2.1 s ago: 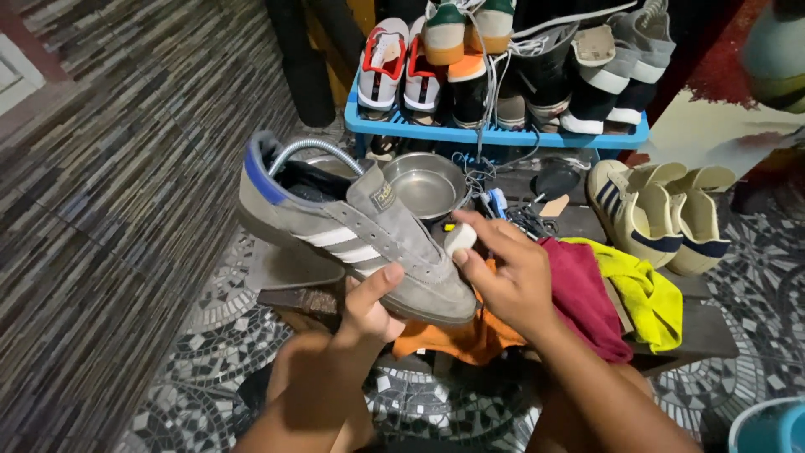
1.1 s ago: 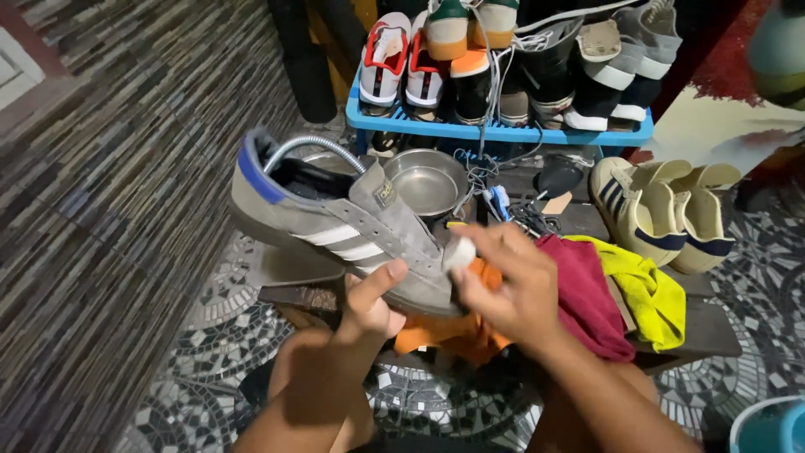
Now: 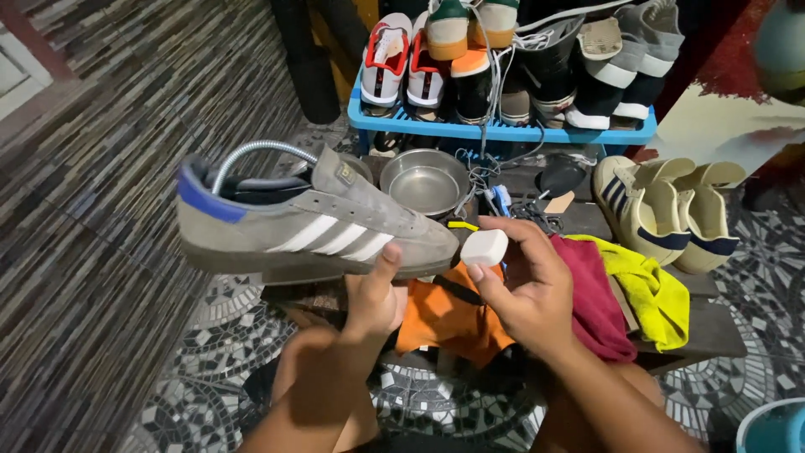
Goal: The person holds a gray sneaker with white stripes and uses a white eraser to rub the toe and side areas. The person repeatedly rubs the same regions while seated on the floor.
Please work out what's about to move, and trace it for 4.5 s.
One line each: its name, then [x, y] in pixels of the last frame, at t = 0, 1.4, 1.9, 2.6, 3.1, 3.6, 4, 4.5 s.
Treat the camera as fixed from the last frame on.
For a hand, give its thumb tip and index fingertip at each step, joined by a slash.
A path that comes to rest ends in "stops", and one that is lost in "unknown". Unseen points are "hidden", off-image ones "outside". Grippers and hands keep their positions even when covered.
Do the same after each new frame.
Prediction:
gray sneaker with white stripes: [321, 226] [297, 231] [300, 236] [303, 265] [289, 249] [296, 250] [312, 263] [306, 272]
white eraser block: [484, 248] [474, 237] [467, 237] [463, 246] [491, 227] [486, 238] [475, 245] [462, 259]
left hand: [385, 246]/[363, 202] [432, 269]/[387, 202] [421, 277]/[355, 222] [425, 286]/[357, 232] [429, 276]/[356, 225] [436, 278]/[362, 223] [437, 290]/[367, 237] [441, 284]/[375, 235]
right hand: [470, 263]/[487, 219] [475, 242]/[473, 219] [464, 242]/[462, 224] [459, 248]/[456, 233] [499, 236]/[491, 209] [479, 247]/[485, 224] [472, 248]/[466, 219] [450, 262]/[452, 239]

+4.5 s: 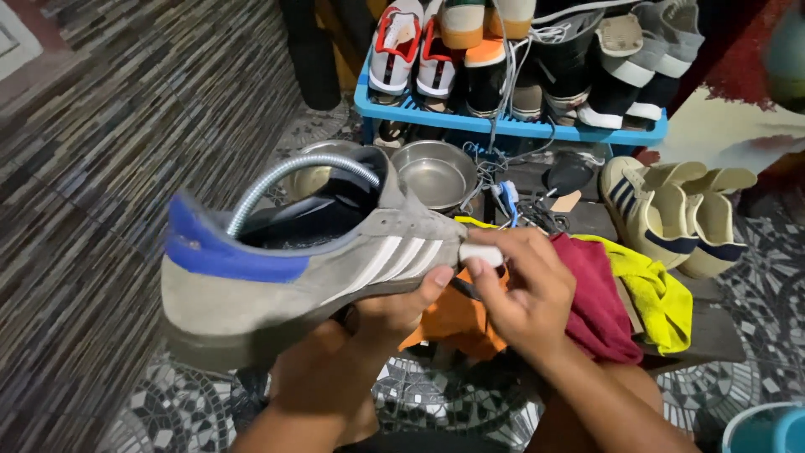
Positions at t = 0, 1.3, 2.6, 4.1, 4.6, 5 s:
gray sneaker with white stripes: [314, 259] [324, 259] [314, 235] [313, 232] stops
white eraser block: [481, 254] [489, 233] [485, 229] [478, 226] [497, 219] [484, 228]
left hand: [452, 278]/[387, 224] [455, 266]/[403, 219] [448, 261]/[403, 217] [443, 257]/[394, 213] [430, 260]/[370, 205] [437, 262]/[373, 202]
right hand: [467, 256]/[471, 233] [479, 229]/[483, 217] [474, 236]/[474, 228] [470, 223]/[472, 214] [488, 236]/[510, 191] [479, 239]/[492, 207]

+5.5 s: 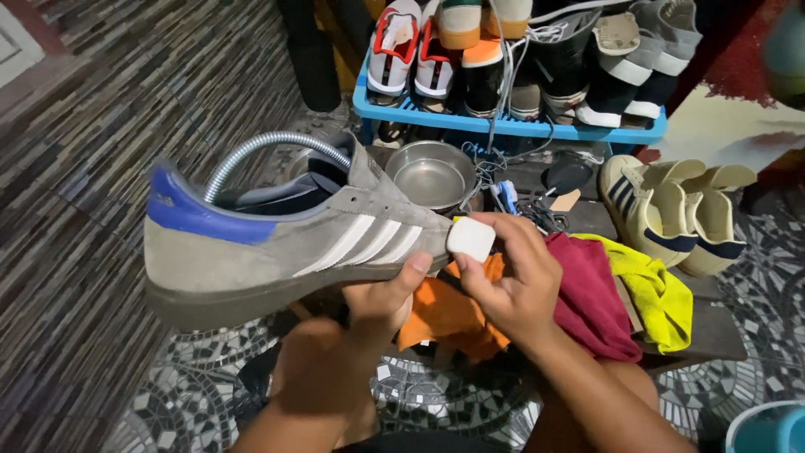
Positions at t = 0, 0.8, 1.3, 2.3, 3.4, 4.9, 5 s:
gray sneaker with white stripes: [306, 237] [314, 236] [308, 246] [309, 226] [303, 247] [312, 209] [311, 208]
white eraser block: [470, 239] [465, 248] [483, 234] [477, 242] [482, 231] [483, 246] [485, 246]
left hand: [431, 259]/[371, 208] [433, 265]/[382, 219] [443, 276]/[383, 221] [424, 266]/[372, 206] [440, 273]/[381, 227] [441, 269]/[407, 206] [424, 266]/[397, 212]
right hand: [457, 251]/[478, 220] [451, 263]/[468, 232] [472, 238]/[483, 212] [465, 245]/[472, 225] [473, 231]/[479, 218] [501, 246]/[469, 225] [502, 249]/[470, 224]

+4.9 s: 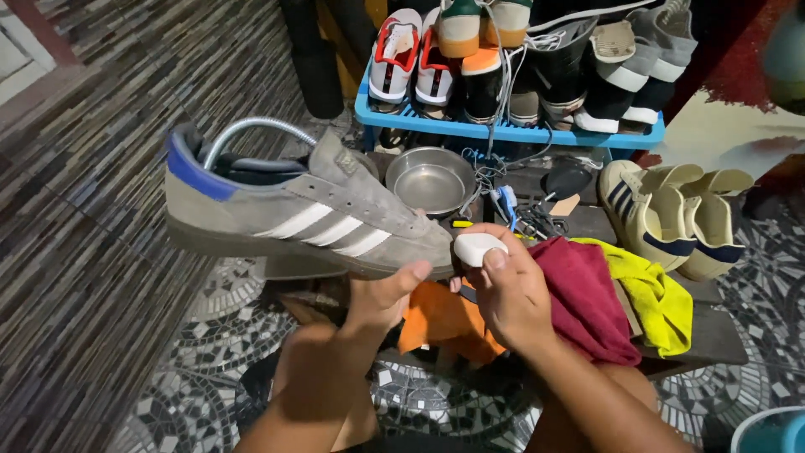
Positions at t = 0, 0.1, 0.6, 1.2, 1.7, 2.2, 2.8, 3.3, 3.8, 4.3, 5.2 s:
gray sneaker with white stripes: [312, 214] [311, 213] [316, 209] [320, 214] [311, 223] [309, 231] [336, 205] [350, 208] [342, 212] [322, 222] [332, 221]
white eraser block: [479, 249] [482, 250] [483, 247] [472, 268] [466, 264] [475, 250] [465, 278] [478, 273] [465, 266] [462, 263] [467, 250]
left hand: [439, 273]/[405, 211] [423, 270]/[396, 216] [405, 271]/[399, 216] [418, 285]/[418, 226] [424, 293]/[419, 231] [419, 294]/[414, 221] [414, 290]/[438, 242] [402, 282]/[415, 229] [400, 284]/[414, 218] [427, 305]/[412, 221] [421, 297]/[424, 221]
right hand: [497, 250]/[466, 229] [498, 252]/[467, 228] [476, 261]/[479, 220] [462, 279]/[457, 256] [459, 269]/[453, 249] [471, 256]/[464, 238] [468, 285]/[458, 264] [477, 281]/[468, 260] [465, 282]/[461, 236] [457, 279]/[462, 232] [459, 257]/[461, 222]

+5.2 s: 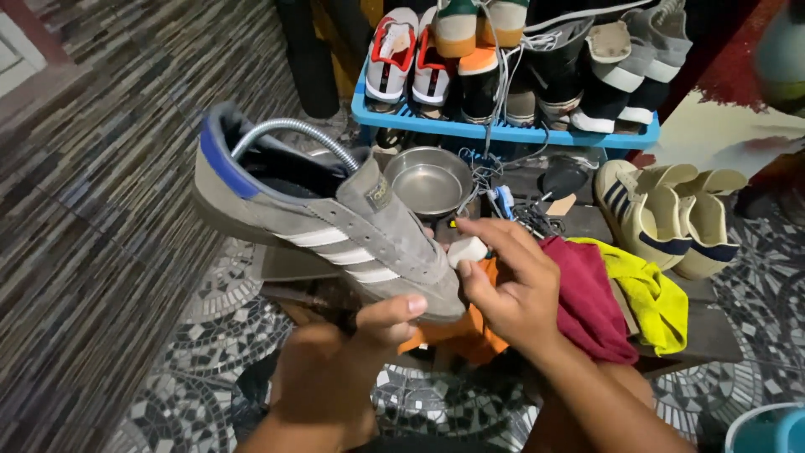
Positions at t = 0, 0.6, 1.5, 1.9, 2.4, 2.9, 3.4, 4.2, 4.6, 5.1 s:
white eraser block: [468, 252] [481, 246] [468, 273] [463, 274] [474, 248] [474, 258] [473, 257] [464, 266] [475, 264] [470, 259]
left hand: [422, 299]/[424, 223] [409, 300]/[418, 219] [408, 300]/[417, 221] [405, 298]/[425, 220] [401, 301]/[427, 221] [392, 285]/[406, 224] [398, 279]/[405, 225] [382, 275]/[380, 208] [383, 274]/[382, 212] [393, 277]/[401, 215]
right hand: [460, 259]/[462, 224] [476, 252]/[474, 219] [458, 290]/[470, 238] [454, 288]/[466, 242] [465, 262]/[474, 223] [471, 271]/[477, 234] [470, 267]/[479, 233] [457, 277]/[475, 242] [471, 271]/[481, 247] [459, 267]/[464, 235]

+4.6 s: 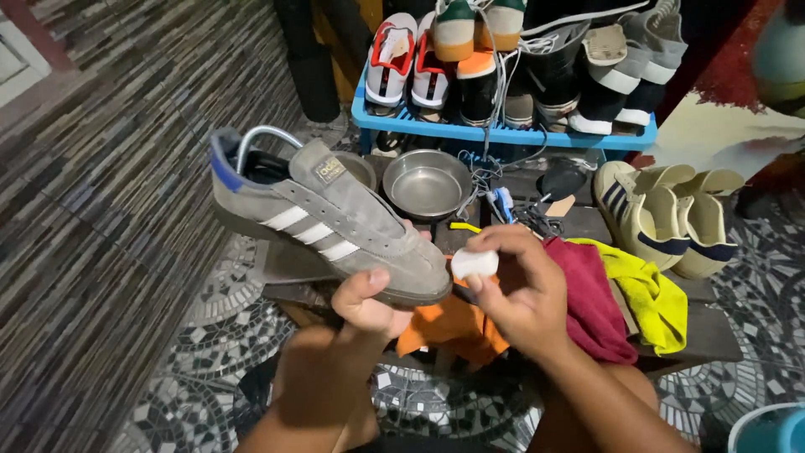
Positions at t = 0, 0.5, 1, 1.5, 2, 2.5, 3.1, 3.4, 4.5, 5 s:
gray sneaker with white stripes: [330, 220] [344, 216] [342, 210] [343, 217] [341, 217] [343, 211] [400, 198] [470, 235] [448, 269] [359, 243]
white eraser block: [474, 263] [469, 257] [456, 283] [482, 250] [463, 268] [483, 245] [535, 249] [546, 272] hidden [493, 281]
left hand: [384, 273]/[383, 212] [394, 276]/[401, 215] [392, 277]/[414, 228] [371, 278]/[393, 218] [378, 280]/[396, 213] [378, 284]/[404, 217] [418, 298]/[419, 253] [418, 337]/[452, 262] [442, 318]/[465, 268] [357, 257]/[379, 197]
right hand: [471, 270]/[481, 246] [458, 266]/[464, 234] [450, 290]/[452, 257] [479, 268]/[487, 220] [454, 285]/[467, 241] [476, 257]/[489, 225] [516, 256]/[515, 213] [542, 319]/[543, 259] [472, 328]/[465, 316] [475, 274]/[446, 249]

